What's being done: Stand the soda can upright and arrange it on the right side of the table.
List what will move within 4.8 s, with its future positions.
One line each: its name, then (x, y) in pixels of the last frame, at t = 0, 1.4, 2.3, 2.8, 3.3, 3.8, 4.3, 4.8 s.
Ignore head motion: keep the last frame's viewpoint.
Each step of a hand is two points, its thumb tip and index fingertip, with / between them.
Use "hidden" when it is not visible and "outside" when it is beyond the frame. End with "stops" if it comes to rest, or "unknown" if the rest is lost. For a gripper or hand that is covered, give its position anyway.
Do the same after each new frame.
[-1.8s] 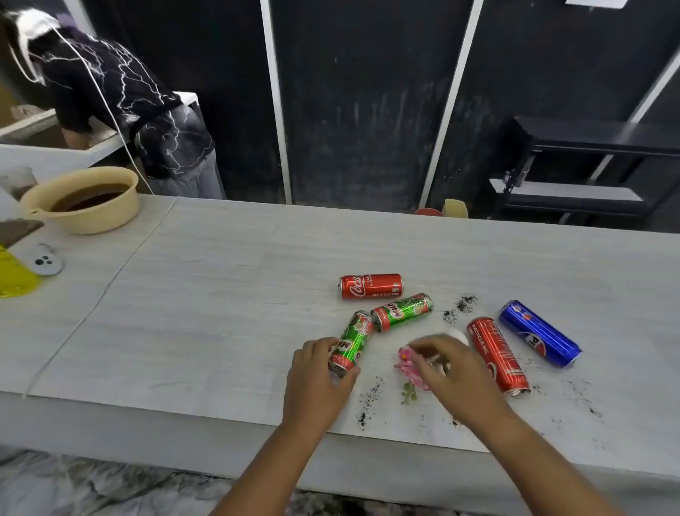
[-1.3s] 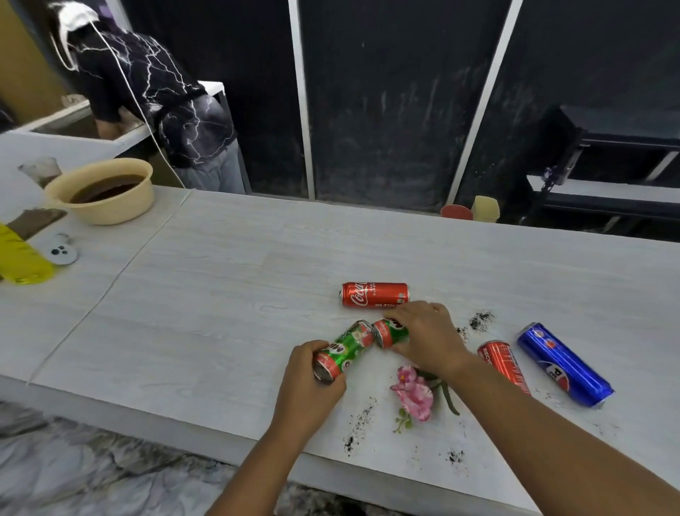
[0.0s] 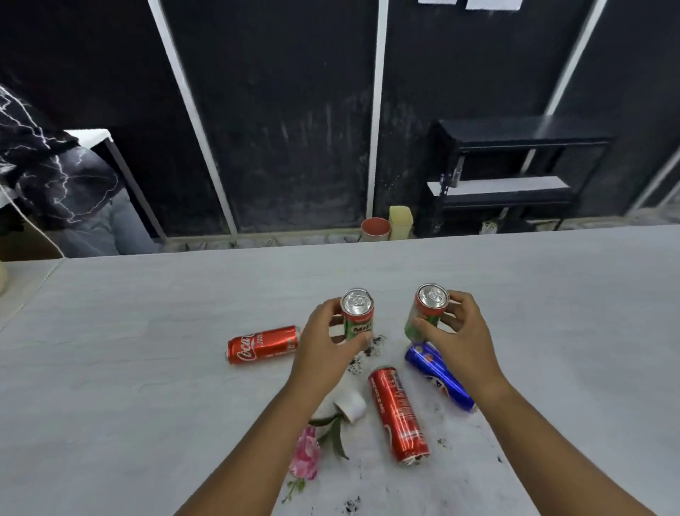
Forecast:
green Milo can: (358, 316) (517, 329) stops
green Milo can: (426, 312) (562, 326) stops
red Coca-Cola can: (398, 415) (398, 415) (409, 416) (415, 412) (425, 399) (418, 372) (412, 363) (523, 361)
blue Pepsi can: (440, 376) (440, 376) (446, 374) (449, 376) (458, 374) (472, 364) (465, 362) (579, 369)
left hand: (370, 335)/(351, 302) (469, 348)/(454, 315) (424, 459)/(415, 381) (439, 454)/(422, 375) (452, 427)/(429, 371) (420, 358)/(422, 354) (430, 385)/(417, 343) (537, 388)/(524, 348)
right hand: (415, 325)/(437, 297) (525, 376)/(544, 364) (456, 408)/(472, 374) (457, 409)/(473, 376) (462, 406)/(480, 370) (464, 375)/(486, 338) (451, 377)/(475, 345) (560, 379)/(592, 354)

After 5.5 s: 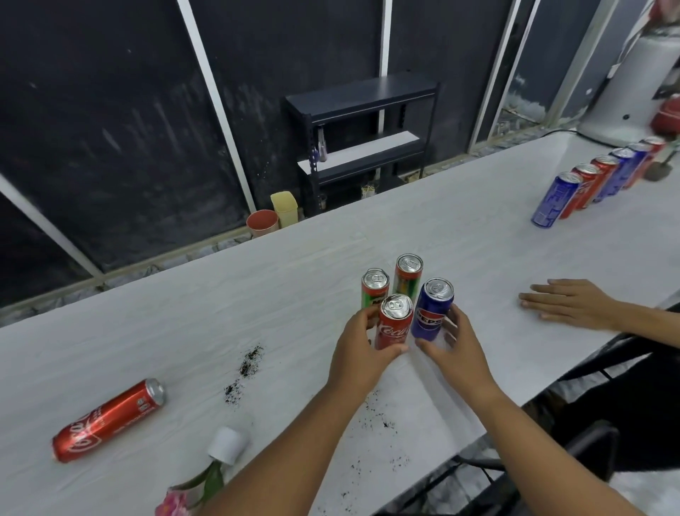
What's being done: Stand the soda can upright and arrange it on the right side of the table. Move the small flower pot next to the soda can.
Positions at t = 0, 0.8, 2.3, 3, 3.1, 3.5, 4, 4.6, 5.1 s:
red Coca-Cola can: (108, 419) (108, 419) (185, 388) (391, 384) (429, 382) (462, 360) (466, 353) stops
small white pot with pink flower: (206, 473) (206, 473) (206, 473) (206, 473) (206, 473) (206, 473) (206, 473) (206, 473) (193, 496)
left hand: (403, 346)/(375, 308) (113, 450)/(102, 431) (58, 502)/(39, 493) (313, 388)/(312, 364) (312, 382)/(314, 360) (304, 382)/(312, 360) (303, 387)/(311, 364) (163, 419)/(173, 395) (121, 459)/(132, 428)
right hand: (418, 345)/(445, 309) (247, 409)/(253, 373) (165, 397)/(181, 346) (383, 387)/(414, 353) (417, 382)/(450, 353) (450, 368)/(484, 339) (447, 394)/(486, 359) (375, 452)/(379, 427) (217, 463)/(189, 453)

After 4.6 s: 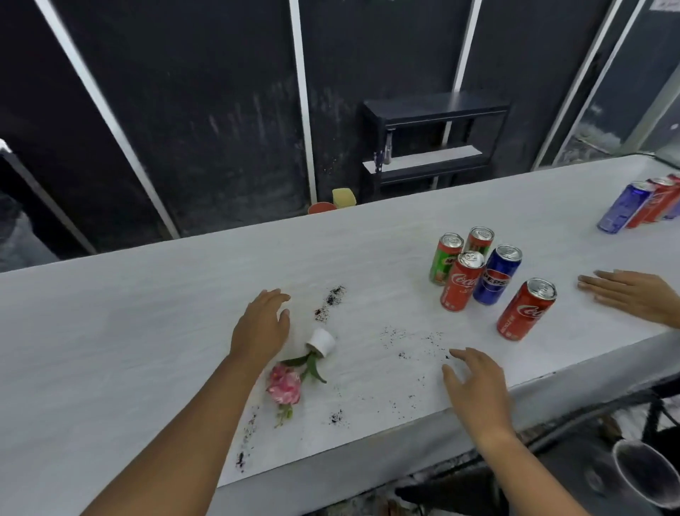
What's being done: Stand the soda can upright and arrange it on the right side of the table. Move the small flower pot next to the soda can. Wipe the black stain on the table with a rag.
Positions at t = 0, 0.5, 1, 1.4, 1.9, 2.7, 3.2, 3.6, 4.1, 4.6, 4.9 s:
small white pot with pink flower: (303, 364) (298, 369) (325, 305) (377, 262) (402, 259) (396, 257) stops
left hand: (276, 314)/(282, 301) (241, 339)/(247, 321) (244, 340)/(249, 322) (244, 338)/(248, 322) (244, 338)/(248, 322) (241, 344)/(244, 329) (371, 376)/(376, 361) (560, 466)/(571, 452) outside outside outside
right hand: (440, 367)/(444, 351) (316, 350)/(296, 339) (335, 320)/(339, 307) (377, 274)/(384, 272) (391, 270)/(399, 266) (412, 325)/(414, 310) (442, 387)/(455, 359) (601, 495)/(625, 473) outside outside outside

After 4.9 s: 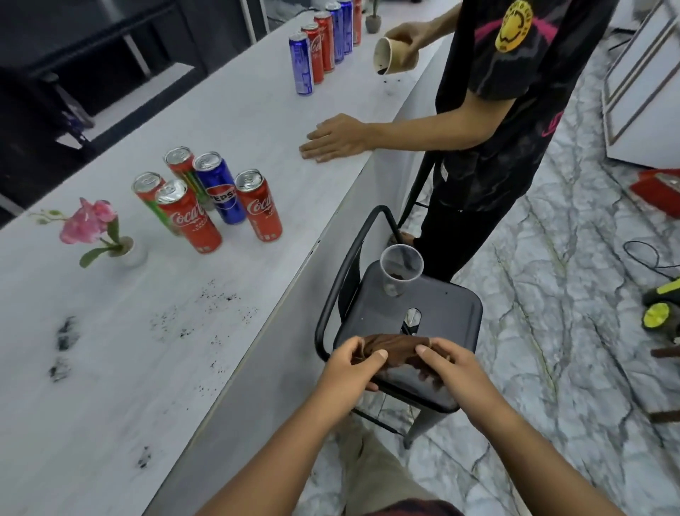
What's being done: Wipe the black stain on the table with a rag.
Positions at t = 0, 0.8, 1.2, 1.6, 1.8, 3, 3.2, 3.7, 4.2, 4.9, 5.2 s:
brown rag: (394, 351) (150, 394) (27, 363) outside (3, 338) (11, 348) (42, 408) outside outside outside outside
left hand: (383, 353)/(382, 351) (129, 407)/(139, 395) (10, 390)/(14, 392) outside outside outside outside outside outside outside outside
right hand: (420, 347)/(411, 347) (186, 369)/(178, 373) (62, 338)/(57, 338) (24, 308)/(10, 306) (35, 323)/(19, 313) (39, 335)/(18, 335) (76, 391)/(48, 395) outside (11, 486)/outside outside outside

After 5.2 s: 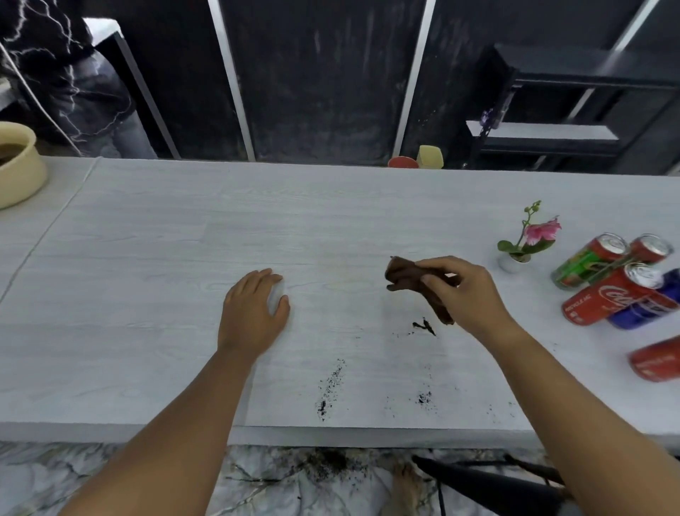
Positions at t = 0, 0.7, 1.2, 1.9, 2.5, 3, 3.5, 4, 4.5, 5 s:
brown rag: (416, 281) (415, 322) (569, 337) (518, 319) (506, 341) (544, 392) (522, 377) (431, 390) (483, 349) (446, 305)
left hand: (282, 297)/(276, 279) (282, 302)/(276, 282) (288, 314)/(276, 293) (290, 317)/(277, 297) (289, 316)/(277, 297) (288, 322)/(277, 299) (284, 346)/(275, 318) stops
right hand: (428, 278)/(418, 268) (431, 327)/(425, 311) (583, 349)/(581, 333) (530, 323)/(527, 308) (527, 345)/(526, 329) (552, 406)/(551, 391) (539, 381)/(537, 370) (438, 391)/(438, 378) (483, 361)/(481, 349) (457, 306)/(453, 293)

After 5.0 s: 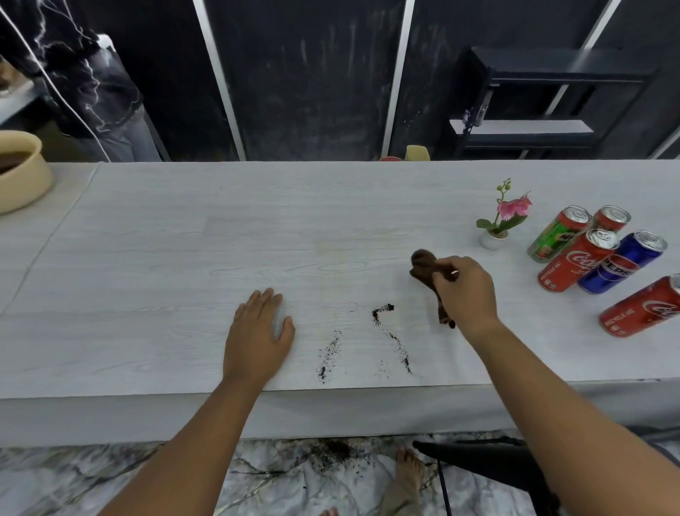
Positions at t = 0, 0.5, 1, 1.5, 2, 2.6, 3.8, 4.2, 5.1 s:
brown rag: (431, 277) (363, 310) (334, 280) (329, 298) (343, 299) (308, 307) (326, 336) (280, 305) (293, 344)
left hand: (285, 319)/(275, 296) (285, 318)/(275, 297) (284, 319)/(275, 297) (277, 320)/(275, 298) (320, 303)/(316, 283) (296, 318)/(298, 298) (322, 345)/(320, 340) (272, 307)/(270, 303) (292, 353)/(291, 346)
right hand: (441, 276)/(437, 265) (375, 315)/(365, 305) (351, 283)/(336, 277) (343, 298)/(326, 290) (462, 316)/(458, 300) stops

